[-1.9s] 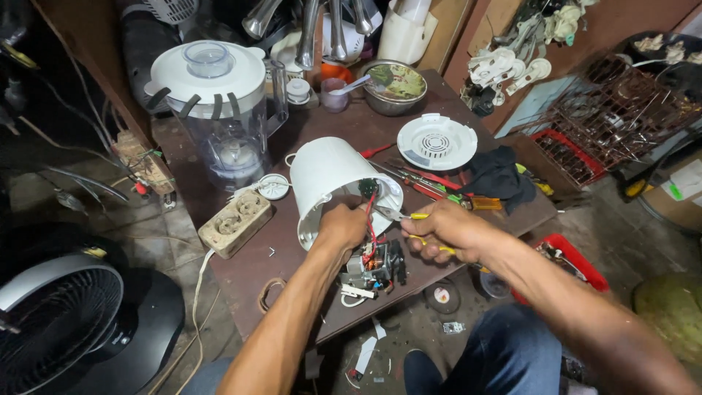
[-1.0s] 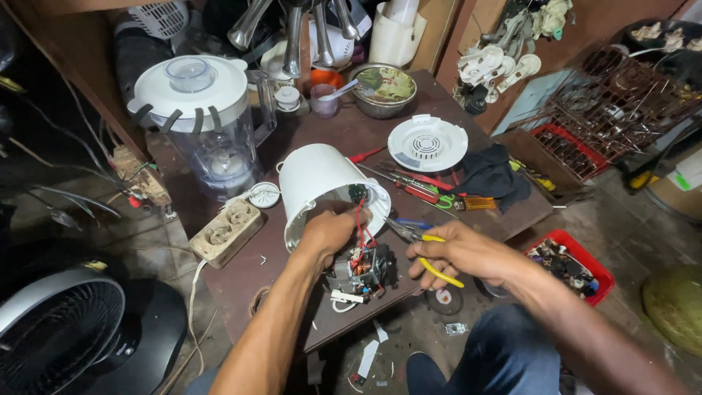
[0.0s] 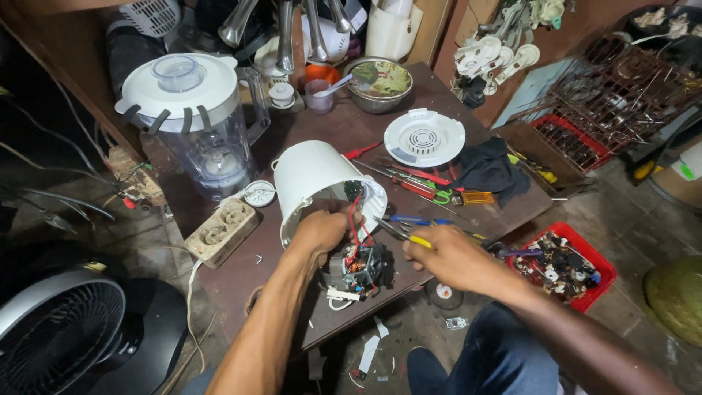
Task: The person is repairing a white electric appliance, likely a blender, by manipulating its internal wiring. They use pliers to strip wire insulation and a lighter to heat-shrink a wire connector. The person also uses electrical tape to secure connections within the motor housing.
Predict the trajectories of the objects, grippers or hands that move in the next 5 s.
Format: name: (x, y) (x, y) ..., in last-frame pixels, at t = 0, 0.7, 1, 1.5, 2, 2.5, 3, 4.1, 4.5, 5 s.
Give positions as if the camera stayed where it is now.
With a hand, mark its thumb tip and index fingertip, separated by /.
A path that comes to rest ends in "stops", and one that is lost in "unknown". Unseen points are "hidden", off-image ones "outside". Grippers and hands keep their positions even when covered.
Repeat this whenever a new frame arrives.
yellow-handled pliers: (415, 238) (404, 229) (399, 227) (385, 222) (383, 222) (380, 222) (382, 221) (406, 227) (420, 233) (419, 237)
left hand: (362, 216)/(350, 224) (344, 214)/(352, 207) (358, 218)/(351, 225) (354, 213)/(346, 220) (355, 217)/(350, 221) (353, 218)/(351, 218) (356, 220)/(353, 217) (364, 218)/(352, 230) (356, 218)/(355, 226) (354, 218)/(354, 224)
right hand: (405, 249)/(407, 261) (400, 243)/(404, 259) (412, 237)/(403, 216) (399, 237)/(400, 211) (398, 238)/(398, 210) (394, 239)/(398, 213) (395, 253)/(404, 252) (411, 246)/(424, 253) (425, 246)/(439, 260) (424, 251)/(430, 259)

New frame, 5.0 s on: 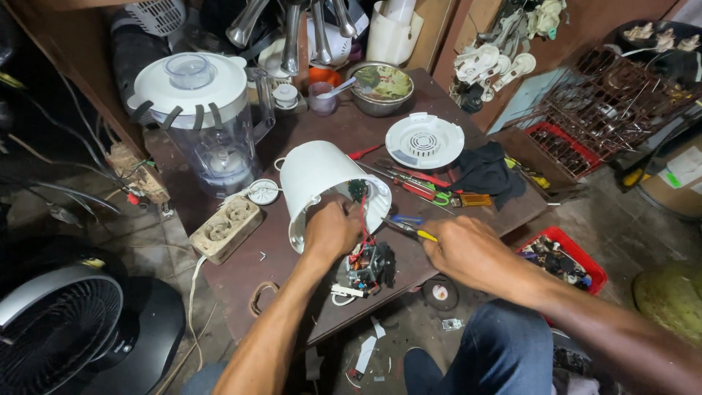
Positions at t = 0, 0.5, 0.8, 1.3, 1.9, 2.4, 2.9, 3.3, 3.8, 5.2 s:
yellow-handled pliers: (421, 234) (403, 228) (403, 227) (389, 220) (381, 219) (381, 218) (381, 216) (379, 219) (401, 222) (466, 260)
white blender motor housing: (326, 185) (326, 184) (325, 184) (322, 185) (325, 187) (325, 185) (327, 186) (324, 187) (336, 186) (336, 195)
left hand: (358, 215)/(356, 222) (352, 215)/(357, 217) (360, 216)/(360, 217) (357, 215)/(350, 228) (358, 215)/(353, 230) (360, 213)/(354, 231) (363, 211)/(360, 228) (355, 212)/(351, 229) (375, 227)/(361, 220) (441, 312)/(426, 291)
right hand: (426, 247)/(431, 255) (408, 240)/(403, 246) (409, 240)/(404, 246) (405, 237)/(406, 210) (397, 234)/(399, 212) (399, 229)/(402, 206) (397, 227)/(404, 222) (381, 226)/(403, 230) (400, 228)/(414, 240) (487, 246)/(466, 246)

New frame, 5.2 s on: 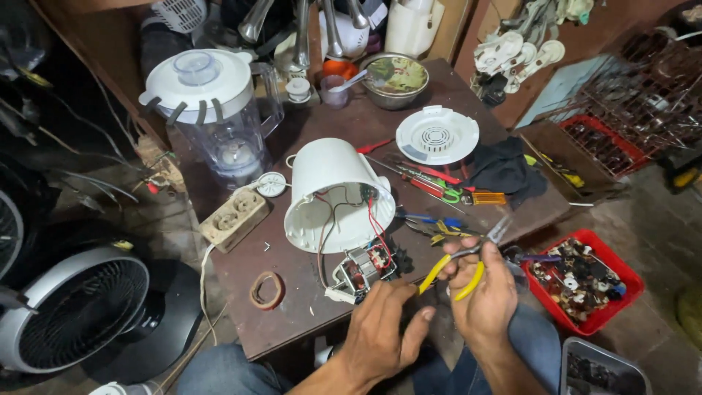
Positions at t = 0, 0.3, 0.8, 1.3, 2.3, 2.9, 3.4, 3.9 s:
yellow-handled pliers: (467, 260) (464, 296) (439, 306) (451, 269) (390, 234) (380, 234) stops
left hand: (428, 312)/(415, 290) (446, 316)/(436, 315) (446, 333)/(414, 320) (418, 306)/(412, 286) (366, 209)/(372, 209) (365, 210)/(371, 210) (371, 214)/(378, 214) (376, 227)/(376, 216)
right hand: (490, 246)/(468, 245) (491, 285)/(454, 291) (439, 306)/(423, 307) (456, 274)/(433, 268) (385, 229)/(387, 246) (367, 229)/(375, 245) stops

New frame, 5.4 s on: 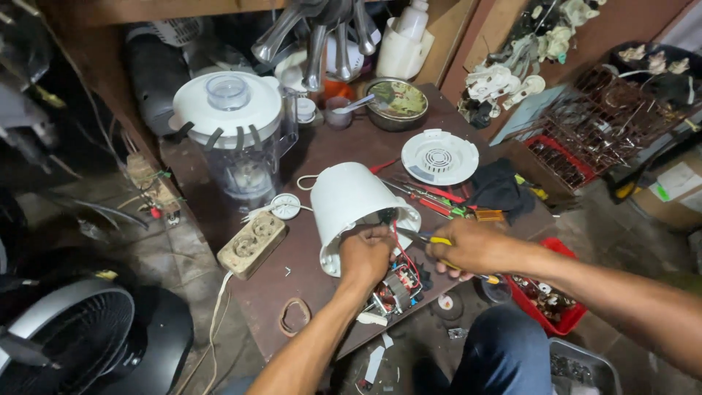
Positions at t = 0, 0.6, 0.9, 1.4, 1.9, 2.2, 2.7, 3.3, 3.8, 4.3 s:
yellow-handled pliers: (433, 244) (419, 242) (415, 241) (412, 240) (403, 237) (402, 237) (420, 242) (446, 256) (479, 233) (448, 226)
white blender motor housing: (355, 207) (355, 207) (355, 208) (354, 209) (355, 208) (356, 208) (356, 208) (359, 209) (363, 209) (368, 215)
left hand: (393, 248)/(391, 238) (388, 239)/(383, 236) (389, 239)/(385, 236) (388, 238)/(385, 237) (388, 240)/(383, 238) (390, 239)/(386, 239) (392, 241)/(387, 239) (393, 240)/(400, 248) (380, 241)/(389, 239) (425, 318)/(397, 263)
right hand: (434, 252)/(434, 267) (428, 258)/(433, 269) (426, 251)/(430, 262) (421, 255)/(433, 265) (409, 234)/(424, 266) (407, 235)/(425, 267) (421, 258)/(436, 269) (453, 261)/(461, 278) (479, 242)/(480, 240) (435, 230)/(440, 202)

